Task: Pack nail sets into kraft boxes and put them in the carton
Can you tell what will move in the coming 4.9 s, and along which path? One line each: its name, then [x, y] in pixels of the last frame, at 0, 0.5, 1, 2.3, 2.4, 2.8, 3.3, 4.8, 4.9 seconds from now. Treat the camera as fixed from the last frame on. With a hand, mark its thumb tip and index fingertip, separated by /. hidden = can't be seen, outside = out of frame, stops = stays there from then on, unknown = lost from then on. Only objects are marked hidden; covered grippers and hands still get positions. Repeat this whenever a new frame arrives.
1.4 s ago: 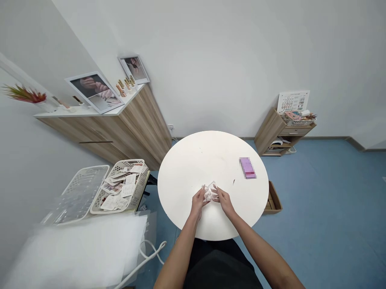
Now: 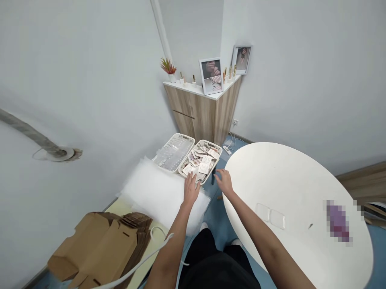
clear plastic hinged case: [270, 215] [270, 215] [270, 215] [270, 215] [270, 215] [271, 214] [272, 218] [275, 195] [275, 192]
press-on nail set card: hidden hidden [187, 170] [264, 210] [264, 210] [264, 210] [271, 220] [274, 196] [275, 192]
left hand: [201, 181]/[199, 175] [198, 182]/[193, 172] [190, 174]/[187, 167] [261, 215]/[264, 209] [261, 214]/[264, 205] [261, 211]/[264, 204] [264, 219]/[265, 207] [266, 230]/[258, 203] [266, 230]/[258, 203]
right hand: [216, 174]/[215, 171] [194, 167]/[194, 163] [198, 166]/[195, 166] [299, 231]/[294, 228] [297, 231]/[293, 228] [289, 226]/[285, 220] [283, 214]/[277, 210] [277, 201]/[278, 192] [278, 198]/[278, 189]

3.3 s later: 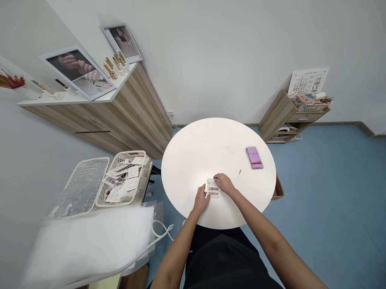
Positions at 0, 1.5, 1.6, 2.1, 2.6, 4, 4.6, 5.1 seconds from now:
clear plastic hinged case: [213, 189] [212, 167] [212, 164] [214, 162] [215, 166] stops
press-on nail set card: [213, 190] [212, 168] [212, 165] [214, 162] [215, 166] stops
white foam wrap sheet: [93, 242] [93, 242] [93, 242] [93, 242] [93, 242] [79, 258] [48, 283] [187, 201]
left hand: [207, 194]/[206, 183] [215, 200]/[202, 183] [215, 200]/[202, 183] [213, 199]/[204, 183] [147, 237]/[146, 230] [133, 268]/[121, 254] [121, 266]/[129, 248] [201, 214]/[198, 199]
right hand: [217, 180]/[213, 180] [214, 172]/[212, 164] [214, 169]/[212, 161] [206, 174]/[205, 165] [160, 208]/[155, 200] [132, 250]/[121, 248] [145, 223]/[131, 221] [228, 186]/[220, 179]

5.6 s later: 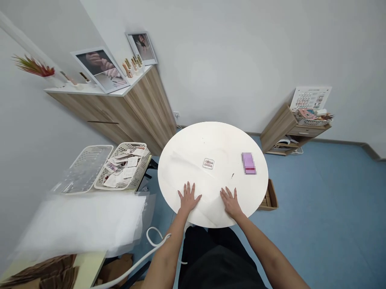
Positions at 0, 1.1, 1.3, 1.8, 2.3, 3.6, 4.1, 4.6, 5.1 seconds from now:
clear plastic hinged case: [208, 164] [206, 163] [206, 163] [206, 169] [200, 188] [203, 195] hidden hidden hidden
press-on nail set card: [208, 164] [206, 163] [206, 163] [206, 169] [200, 188] hidden hidden hidden hidden
white foam wrap sheet: [202, 186] hidden hidden [194, 168] [194, 168] [201, 184] [203, 181] [201, 186] [198, 180]
right hand: [227, 202]/[219, 192] [207, 170]/[210, 161] [208, 168]/[209, 159] [207, 174]/[208, 163] [205, 193]/[202, 182] [214, 191]/[215, 194] [213, 194]/[211, 186] [209, 196]/[206, 192] [208, 184]/[208, 180]

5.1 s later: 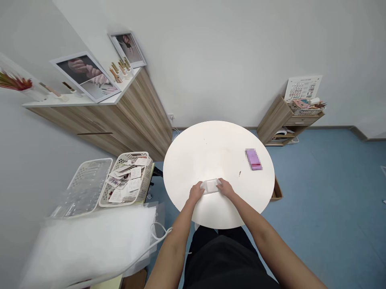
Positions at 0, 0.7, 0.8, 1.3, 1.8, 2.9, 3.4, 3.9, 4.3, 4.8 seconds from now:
white foam wrap sheet: [210, 184] [214, 187] [214, 189] [213, 194] [210, 190] [208, 184] [208, 181] [202, 183] stops
left hand: [202, 189]/[203, 183] [211, 199]/[213, 185] [211, 200]/[213, 187] [210, 196]/[210, 197] [195, 191]/[195, 192] [198, 187]/[200, 182] [208, 194]/[211, 182] [206, 199]/[211, 186] [200, 195]/[202, 185] [196, 186]/[196, 186]
right hand: [218, 185]/[217, 181] [218, 199]/[213, 185] [218, 200]/[214, 187] [219, 196]/[217, 194] [226, 186]/[224, 183] [216, 181]/[216, 178] [221, 183]/[226, 181] [212, 186]/[211, 178] [212, 185]/[211, 177] [211, 185]/[211, 182]

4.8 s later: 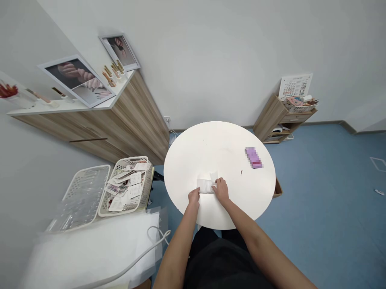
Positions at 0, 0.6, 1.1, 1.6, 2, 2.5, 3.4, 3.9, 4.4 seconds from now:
white foam wrap sheet: [207, 185] [210, 181] [209, 182] [206, 174] stops
left hand: [199, 187]/[199, 188] [212, 190]/[215, 186] [211, 195]/[215, 184] [204, 174]/[205, 173] [213, 189]/[210, 178] [210, 190]/[204, 181] outside outside outside
right hand: [215, 186]/[214, 182] [215, 193]/[210, 186] [219, 193]/[211, 185] [207, 174]/[208, 174] [209, 171]/[210, 170] [212, 172]/[210, 167] outside outside unknown

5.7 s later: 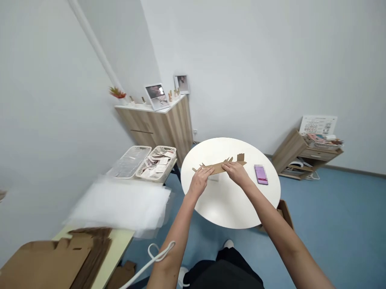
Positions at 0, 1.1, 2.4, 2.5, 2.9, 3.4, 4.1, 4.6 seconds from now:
kraft box blank: [220, 167] [236, 184] stops
left hand: [206, 176]/[215, 169] [227, 202]/[231, 197] [234, 199]/[237, 186] [234, 200]/[235, 183] [233, 200]/[235, 184] stops
right hand: [227, 169]/[221, 168] [241, 202]/[239, 204] [245, 183]/[243, 182] [245, 183]/[243, 183] [247, 190]/[244, 193] [250, 196]/[251, 202] [253, 193]/[252, 195] [248, 191]/[246, 196]

